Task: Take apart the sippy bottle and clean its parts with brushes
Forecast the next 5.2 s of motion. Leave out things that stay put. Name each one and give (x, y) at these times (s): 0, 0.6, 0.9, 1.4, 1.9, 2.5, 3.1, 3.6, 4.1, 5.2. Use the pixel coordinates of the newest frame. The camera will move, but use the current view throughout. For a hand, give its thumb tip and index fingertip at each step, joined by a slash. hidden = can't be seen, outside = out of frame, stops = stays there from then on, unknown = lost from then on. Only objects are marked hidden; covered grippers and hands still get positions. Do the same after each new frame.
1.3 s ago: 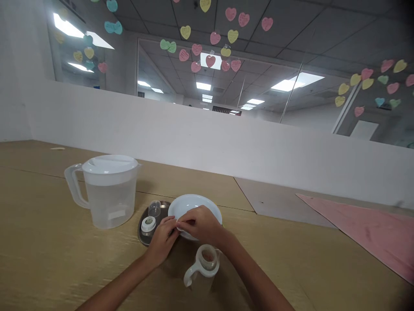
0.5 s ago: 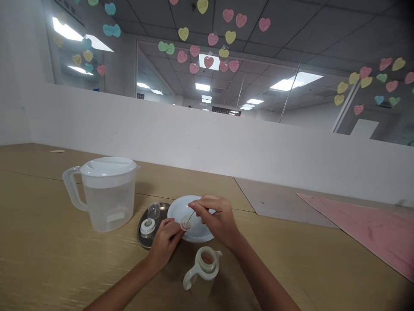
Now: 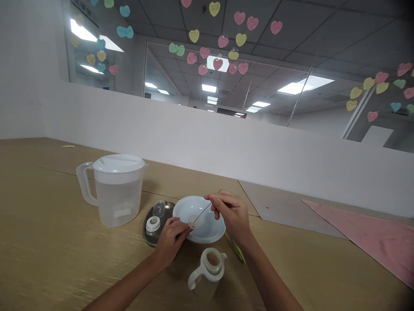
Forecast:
thin wire straw brush: (202, 213) (205, 211) (205, 210) (209, 207) (209, 205) (196, 216) hidden hidden hidden (243, 183)
right hand: (210, 196)/(206, 205) (215, 191)/(210, 201) (217, 190)/(214, 203) (224, 185)/(223, 201) (222, 183)/(218, 192) (198, 208)/(196, 219) (188, 218)/(195, 235) (186, 218)/(195, 233) (185, 227)/(190, 236) (265, 176)/(257, 182)

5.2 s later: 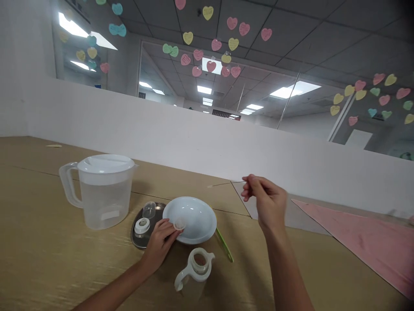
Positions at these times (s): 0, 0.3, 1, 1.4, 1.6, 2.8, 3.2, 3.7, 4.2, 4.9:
thin wire straw brush: (228, 182) (201, 206) hidden hidden hidden (182, 220) (182, 220) (182, 220) hidden hidden
clear straw with round valve disc: (180, 225) (181, 224) (175, 229) (182, 223) (184, 224) (199, 191) (189, 226) (202, 243) (200, 255) (200, 255)
white collar with nipple: (142, 225) (142, 225) (142, 225) (142, 225) (142, 225) hidden hidden (152, 219) (172, 230) (176, 219)
left hand: (180, 230)/(184, 234) (180, 229)/(183, 234) (180, 232)/(184, 233) (179, 232)/(184, 234) (180, 232)/(185, 234) (145, 216)/(152, 206) (145, 221)/(152, 206) (149, 213)/(154, 201) (174, 245)/(176, 242) (169, 226)/(172, 216)
right hand: (250, 176)/(243, 181) (215, 198)/(212, 205) (179, 236)/(176, 230) (185, 224)/(184, 228) (186, 224)/(189, 230) (200, 194)/(195, 199) (194, 231)/(190, 238) (212, 260)/(196, 246) (176, 239)/(169, 221) (177, 228)/(178, 215)

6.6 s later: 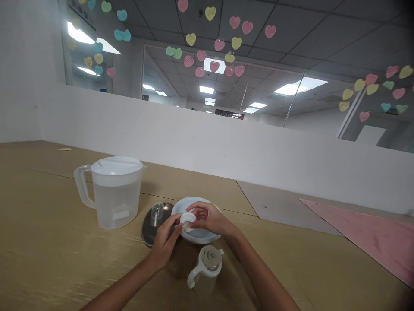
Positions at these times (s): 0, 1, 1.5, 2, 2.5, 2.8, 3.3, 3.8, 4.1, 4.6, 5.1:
left hand: (182, 223)/(188, 216) (180, 224)/(186, 216) (179, 221)/(184, 213) (181, 222)/(185, 213) (179, 223)/(187, 213) (179, 223)/(188, 216) (178, 219)/(184, 216) (181, 223)/(187, 219) (182, 225)/(187, 222) (182, 225)/(187, 221) (184, 221)/(186, 225)
right hand: (189, 229)/(187, 214) (191, 231)/(186, 211) (188, 232)/(183, 205) (190, 227)/(183, 205) (188, 224)/(183, 208) (189, 233)/(183, 213) (187, 223)/(186, 202) (187, 228)/(186, 213) (187, 231)/(186, 220) (189, 232)/(189, 220) (186, 222)/(186, 210)

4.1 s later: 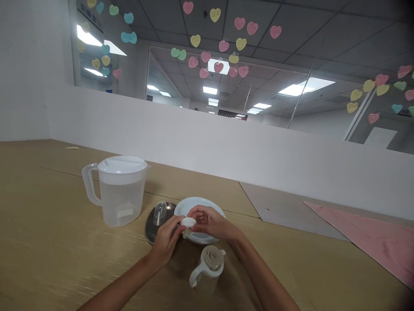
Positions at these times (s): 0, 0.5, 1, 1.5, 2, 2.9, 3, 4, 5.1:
white collar with nipple: (188, 225) (190, 223) (191, 214) (192, 215) (193, 216) (195, 224) (195, 227) (229, 228) (226, 248)
left hand: (185, 225)/(190, 222) (185, 224)/(189, 221) (186, 221)/(188, 225) (184, 222)/(186, 216) (185, 221)/(189, 218) (183, 225)/(190, 224) (182, 229)/(190, 228) (196, 257)/(207, 243) (208, 286)/(211, 243)
right hand: (190, 231)/(188, 220) (192, 231)/(192, 220) (188, 222)/(188, 210) (185, 223)/(186, 204) (186, 228)/(183, 210) (189, 235)/(182, 215) (188, 240)/(181, 221) (233, 223)/(225, 213) (234, 249)/(232, 236)

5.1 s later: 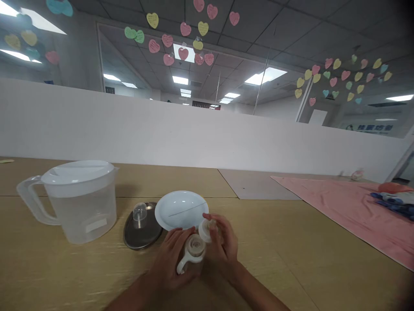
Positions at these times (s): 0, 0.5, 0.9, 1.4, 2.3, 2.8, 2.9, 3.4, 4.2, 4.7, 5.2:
white collar with nipple: (206, 230) (192, 235) stops
sippy bottle with white handles: (194, 257) (190, 252) (191, 251) (190, 247) (186, 247) (189, 245) (188, 244) (188, 244) (188, 246) stops
left hand: (194, 268)/(193, 230) (189, 254)/(188, 222) (188, 250)/(187, 221) (185, 249)/(187, 223) (185, 244)/(188, 222) (188, 245)/(189, 221) (188, 244)/(189, 221) (186, 244)/(184, 217) (187, 244)/(185, 219) (189, 250)/(185, 220) (190, 251)/(185, 219)
right hand: (214, 229)/(210, 218) (197, 236)/(191, 225) (196, 243)/(199, 228) (198, 246)/(192, 235) (200, 265)/(190, 256) (195, 269)/(184, 267) (200, 262)/(190, 258) (196, 265)/(187, 260) (200, 257)/(191, 248) (201, 237)/(203, 216) (194, 242)/(194, 222)

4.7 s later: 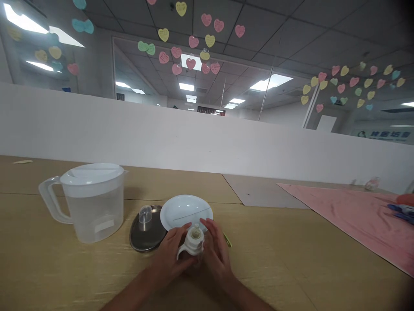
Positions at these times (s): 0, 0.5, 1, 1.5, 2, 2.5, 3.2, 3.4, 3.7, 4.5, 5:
clear dome cap: (146, 217) (146, 217) (146, 217) (146, 217) (146, 217) (146, 217) (149, 216) (153, 219) (183, 235) (195, 232) (195, 232)
left hand: (194, 256)/(190, 224) (195, 256)/(190, 224) (194, 255)/(189, 224) (195, 254)/(192, 228) (193, 256)/(194, 232) (179, 241)/(180, 220) (152, 212)/(151, 208) (158, 221)/(159, 221) (180, 250)/(185, 245) (196, 269)/(187, 230) (189, 256)/(191, 229)
right hand: (207, 242)/(208, 222) (199, 248)/(199, 227) (198, 246)/(200, 230) (198, 247)/(201, 229) (196, 251)/(199, 232) (196, 253)/(199, 234) (194, 257)/(199, 233) (193, 257)/(198, 234) (195, 252)/(200, 231) (195, 255)/(206, 226) (198, 250)/(202, 230)

